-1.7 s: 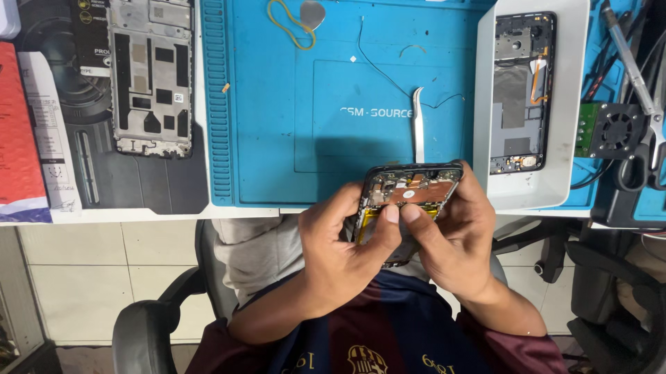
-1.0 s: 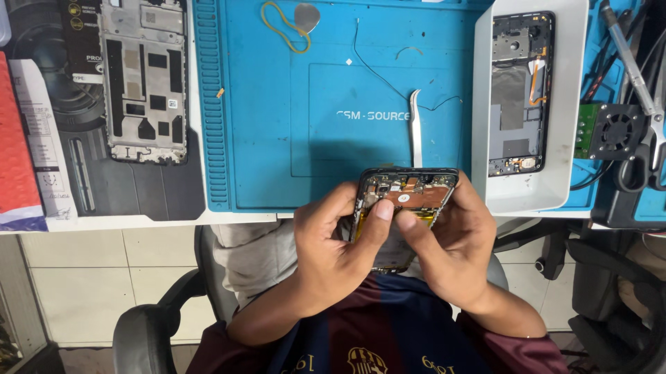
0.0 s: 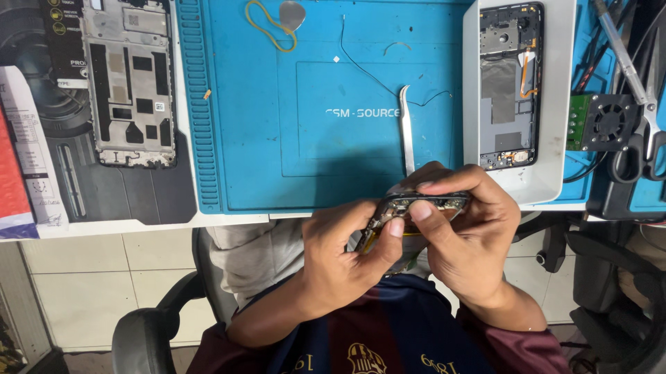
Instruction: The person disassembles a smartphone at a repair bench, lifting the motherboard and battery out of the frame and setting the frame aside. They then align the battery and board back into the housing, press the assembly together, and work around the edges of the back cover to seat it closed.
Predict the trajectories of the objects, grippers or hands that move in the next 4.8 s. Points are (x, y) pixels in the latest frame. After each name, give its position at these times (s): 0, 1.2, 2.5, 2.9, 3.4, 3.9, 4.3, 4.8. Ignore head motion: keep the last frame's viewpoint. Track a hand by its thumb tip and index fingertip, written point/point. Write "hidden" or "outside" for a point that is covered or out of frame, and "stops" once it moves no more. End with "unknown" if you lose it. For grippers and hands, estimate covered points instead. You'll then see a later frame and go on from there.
opened smartphone with yellow-edged battery: (404, 229) (403, 244) (388, 239) (388, 233) (375, 216) (367, 213) (378, 213) (377, 219)
left hand: (399, 218)/(390, 213) (386, 206)/(378, 227) (364, 196)/(363, 199) (355, 178)/(361, 176) (367, 190)/(354, 155) (352, 183)/(340, 150) (365, 185)/(352, 159) (370, 176)/(360, 160)
right hand: (415, 203)/(425, 194) (410, 206)/(416, 172) (423, 200)/(417, 174) (426, 189)/(418, 158) (423, 186)/(414, 146) (399, 207)/(405, 150) (391, 197)/(399, 154) (389, 202)/(400, 169)

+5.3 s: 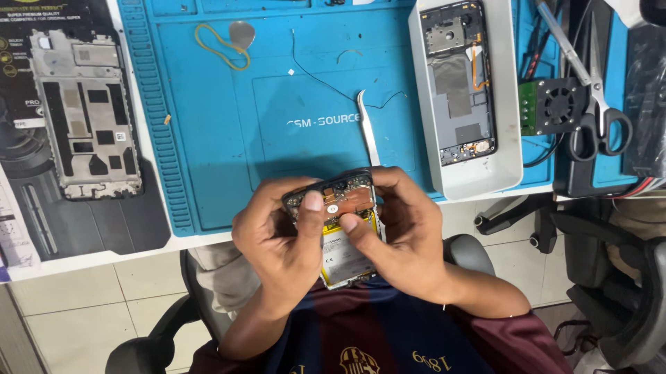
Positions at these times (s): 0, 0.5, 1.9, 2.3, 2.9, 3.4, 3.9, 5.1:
opened smartphone with yellow-edged battery: (339, 230) (333, 253) (332, 274) (343, 266) (343, 264) (356, 280) (356, 271) (350, 275)
left hand: (312, 211)/(307, 200) (315, 211)/(314, 201) (302, 228)/(310, 214) (306, 231)/(320, 201) (315, 233)/(328, 198) (326, 256)/(330, 206) (333, 248)/(340, 201) (319, 233)/(330, 193)
right hand: (349, 229)/(355, 196) (342, 231)/(346, 207) (359, 229)/(348, 217) (368, 218)/(358, 204) (350, 220)/(350, 204) (365, 221)/(365, 209) (362, 216)/(359, 206) (369, 214)/(359, 201)

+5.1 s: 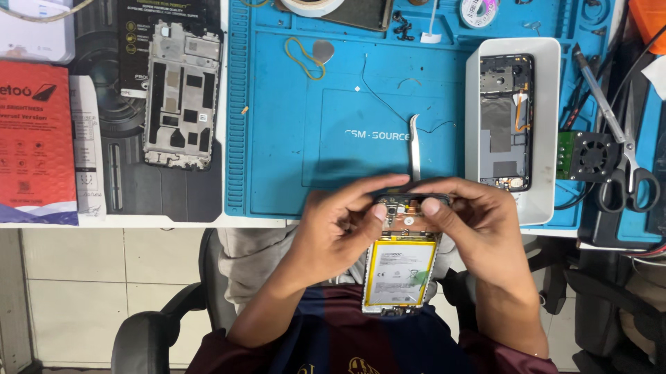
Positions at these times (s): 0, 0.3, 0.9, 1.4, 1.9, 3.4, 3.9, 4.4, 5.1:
opened smartphone with yellow-edged battery: (404, 252) (399, 254) (397, 248) (396, 235) (397, 220) (390, 228) (389, 234) (391, 225) (375, 212)
left hand: (386, 210)/(403, 176) (381, 206)/(393, 168) (373, 204)/(376, 150) (380, 202)/(372, 140) (385, 205)/(381, 184) (389, 196)/(381, 192) (389, 199)/(380, 198) (390, 193)/(388, 182) (342, 144)/(376, 144)
right hand: (426, 204)/(416, 194) (429, 206)/(417, 193) (438, 205)/(425, 192) (436, 202)/(427, 186) (410, 212)/(425, 171) (424, 202)/(415, 193) (423, 208)/(413, 193) (424, 200)/(416, 190) (502, 207)/(510, 184)

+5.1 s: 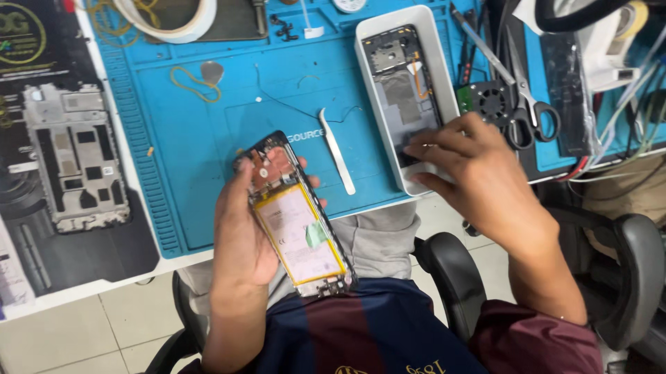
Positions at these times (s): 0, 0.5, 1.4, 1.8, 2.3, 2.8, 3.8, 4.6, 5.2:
opened smartphone with yellow-edged battery: (293, 216) (312, 202) (332, 199) (320, 185) (312, 145) (333, 177) (363, 126) (350, 137) (361, 165)
black phone housing frame with orange flex cable: (404, 97) (396, 89) (430, 58) (414, 74) (419, 75) (408, 91) (427, 57) (415, 59) (413, 76)
small white scrap: (414, 68) (414, 68) hidden hidden hidden hidden hidden hidden (502, 19)
left hand: (235, 158)/(275, 148) (257, 154)/(321, 130) (229, 150)/(343, 135) (218, 149)/(337, 130) (233, 111)/(325, 95) (258, 118)/(367, 126) (259, 95)/(389, 60) (244, 103)/(373, 60) (271, 124)/(378, 87)
right hand: (417, 174)/(416, 150) (411, 170)/(414, 158) (473, 123)/(484, 115) (449, 146)/(459, 141) (441, 159)/(446, 151) (428, 184)/(417, 163) (461, 94)/(494, 87) (419, 73)/(412, 50) (513, 26)/(518, 6)

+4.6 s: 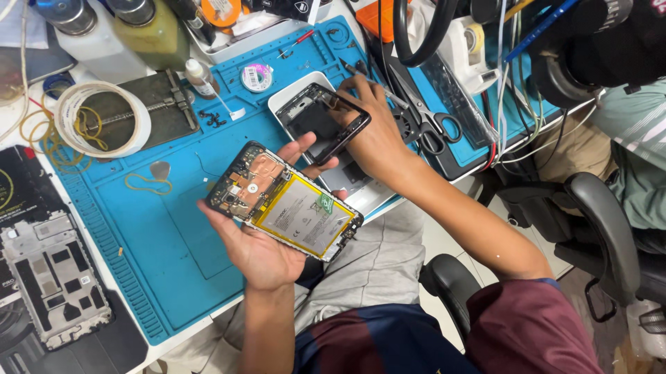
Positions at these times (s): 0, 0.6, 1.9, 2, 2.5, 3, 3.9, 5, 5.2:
opened smartphone with yellow-edged battery: (284, 202) (302, 220) (314, 222) (305, 223) (292, 207) (308, 229) (325, 233) (327, 244) (323, 243)
black phone housing frame with orange flex cable: (323, 125) (327, 136) (321, 149) (319, 148) (316, 138) stops
left hand: (190, 203)/(284, 140) (217, 211)/(297, 155) (210, 215)/(322, 162) (201, 224)/(308, 163) (244, 228)/(267, 174) (285, 216)/(289, 194) (313, 217)/(328, 208) (304, 223)/(319, 218) (297, 221)/(314, 213)
right hand: (340, 126)/(329, 111) (381, 85)/(376, 73) (357, 310)/(396, 230) (347, 308)/(386, 230) (296, 278)/(353, 230) (339, 219)/(349, 184) (352, 203)/(345, 197) (350, 208)/(349, 204) (345, 208)/(344, 200)

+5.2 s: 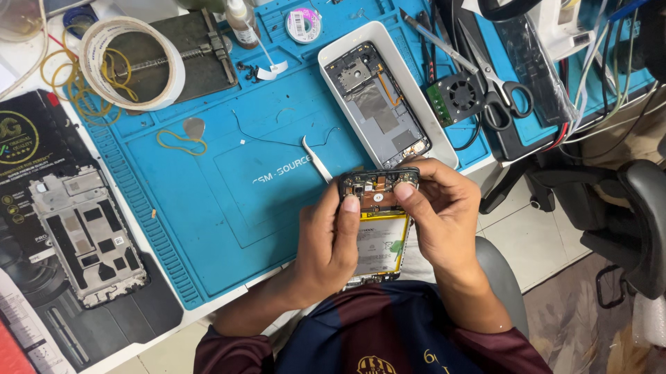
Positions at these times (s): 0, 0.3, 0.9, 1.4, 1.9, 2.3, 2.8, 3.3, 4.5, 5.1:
opened smartphone with yellow-edged battery: (376, 223) (372, 217) (375, 224) (371, 224) (375, 224) (371, 224) (366, 221) stops
left hand: (355, 200)/(369, 191) (345, 188)/(353, 159) (366, 206)/(346, 151) (363, 203)/(356, 165) (370, 206)/(368, 168) (370, 202)/(369, 168) (357, 197)/(353, 161) (359, 200)/(355, 162) (353, 199)/(346, 159) (361, 206)/(343, 161)
right hand: (399, 186)/(397, 177) (414, 200)/(407, 153) (396, 209)/(401, 160) (385, 206)/(397, 169) (380, 190)/(383, 176) (376, 191)/(381, 174) (399, 212)/(392, 174) (390, 214)/(390, 181) (388, 198)/(383, 160) (365, 193)/(372, 178)

